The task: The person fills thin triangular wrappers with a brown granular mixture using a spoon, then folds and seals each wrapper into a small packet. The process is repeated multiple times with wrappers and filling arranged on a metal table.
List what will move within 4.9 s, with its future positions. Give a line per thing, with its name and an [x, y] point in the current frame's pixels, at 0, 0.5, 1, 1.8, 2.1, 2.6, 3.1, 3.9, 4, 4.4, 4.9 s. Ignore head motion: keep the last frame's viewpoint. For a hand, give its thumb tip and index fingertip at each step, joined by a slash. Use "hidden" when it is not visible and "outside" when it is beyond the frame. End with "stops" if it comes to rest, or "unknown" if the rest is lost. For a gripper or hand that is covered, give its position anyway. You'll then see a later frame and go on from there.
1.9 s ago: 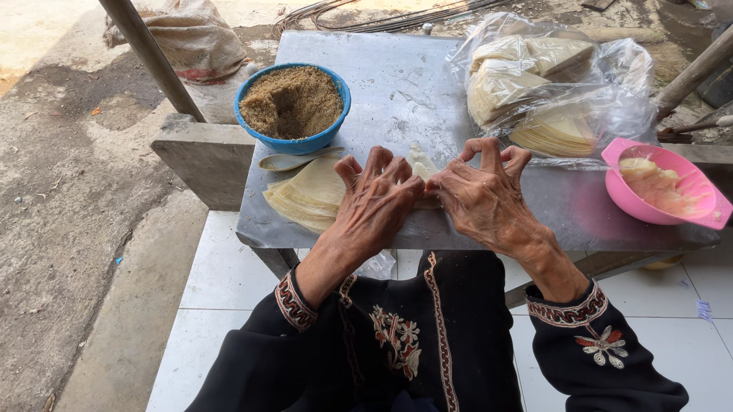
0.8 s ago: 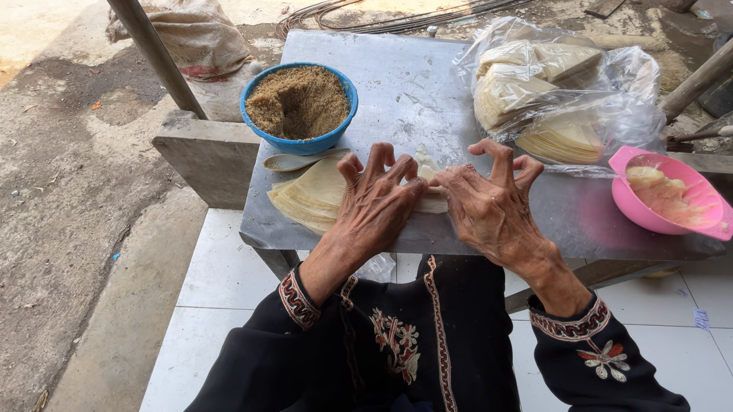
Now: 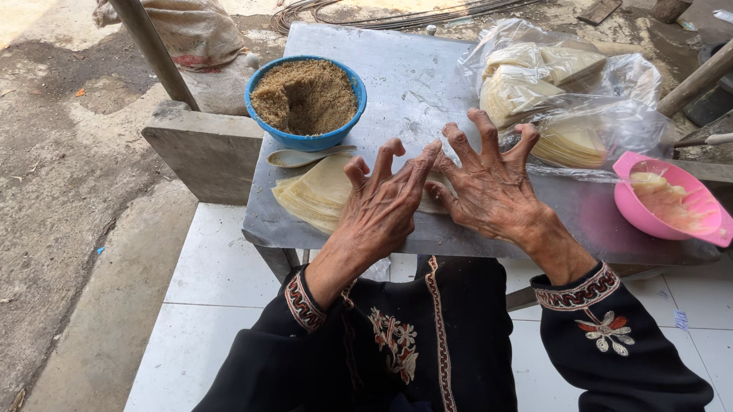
white plastic spoon: [302, 157] [302, 157] [302, 157] [302, 157] [302, 157] [302, 157] [302, 157] [318, 167] [336, 145] [331, 109] [355, 95]
left hand: [390, 206]/[430, 145] [389, 207]/[424, 134] [386, 200]/[424, 124] [397, 172]/[409, 131] [394, 175]/[409, 126] [411, 195]/[426, 176] [432, 210]/[427, 188] [445, 221]/[428, 201] stops
right hand: [436, 192]/[432, 155] [460, 193]/[439, 163] [436, 162]/[435, 143] [379, 251]/[390, 255] [369, 259]/[375, 260] [409, 226]/[397, 216] [354, 152]/[366, 147] [369, 153]/[372, 152] [388, 124]/[384, 117] [348, 88]/[342, 83] [398, 65]/[391, 69]

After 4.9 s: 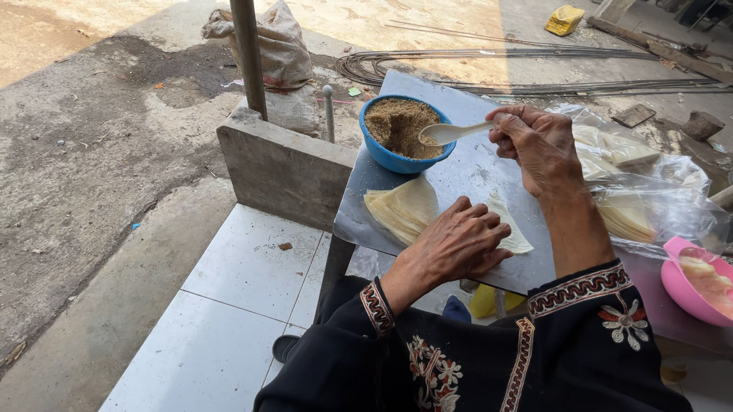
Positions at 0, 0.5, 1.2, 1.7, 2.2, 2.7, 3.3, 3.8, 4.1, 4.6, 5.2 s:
white plastic spoon: [452, 133] [432, 139] [500, 142] [527, 225] [525, 232] [528, 232] [415, 155] stops
left hand: [511, 257]/[497, 237] [510, 255]/[499, 236] [500, 242]/[511, 221] [481, 251]/[463, 229] [482, 242]/[472, 234] [478, 238]/[474, 236] [485, 236]/[478, 233] [493, 240]/[485, 236] [496, 242]/[489, 237] [492, 246]/[497, 239] [491, 233]/[498, 228]
right hand: [496, 117]/[488, 118] [468, 121]/[458, 123] [552, 141]/[542, 139] [582, 222]/[573, 220] [579, 237]/[575, 231] [580, 244]/[582, 237] [467, 159]/[461, 136] [526, 250]/[533, 245] [509, 247]/[511, 239] [509, 254]/[512, 233] [506, 262]/[510, 233]

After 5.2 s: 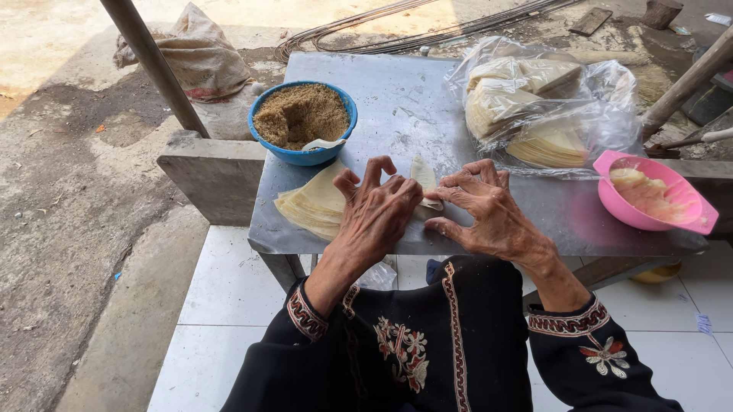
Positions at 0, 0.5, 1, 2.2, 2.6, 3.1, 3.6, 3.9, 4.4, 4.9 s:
thin pale pastry wrapper: [425, 190] [426, 186] [424, 183] [425, 178] [422, 177] [425, 174] [422, 172] [422, 171] [419, 163] [413, 154]
left hand: [409, 205]/[416, 198] [414, 194]/[420, 184] [414, 187]/[415, 182] [414, 186]/[415, 180] [410, 187]/[415, 176] [416, 185]/[414, 175] [410, 183]/[414, 175] [406, 183]/[414, 171] [391, 192]/[410, 158] [380, 185]/[402, 117]
right hand: [433, 229]/[429, 199] [434, 196]/[427, 183] [433, 191]/[428, 181] [432, 191]/[424, 180] [429, 187]/[424, 176] [430, 186]/[425, 174] [430, 184]/[429, 172] [428, 180]/[424, 168] [432, 176]/[422, 166] [410, 175]/[409, 133]

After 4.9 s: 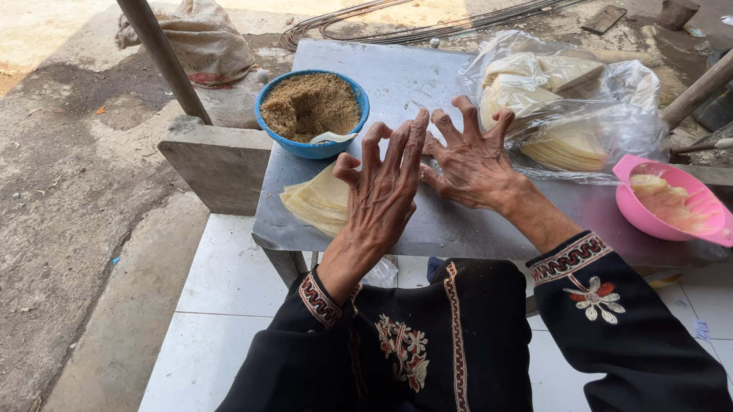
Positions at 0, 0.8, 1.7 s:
left hand: [391, 184]/[420, 116] [396, 263]/[370, 255] [330, 303]/[320, 273]
right hand: [421, 175]/[423, 132] [428, 152]/[425, 142] [373, 244]/[373, 234]

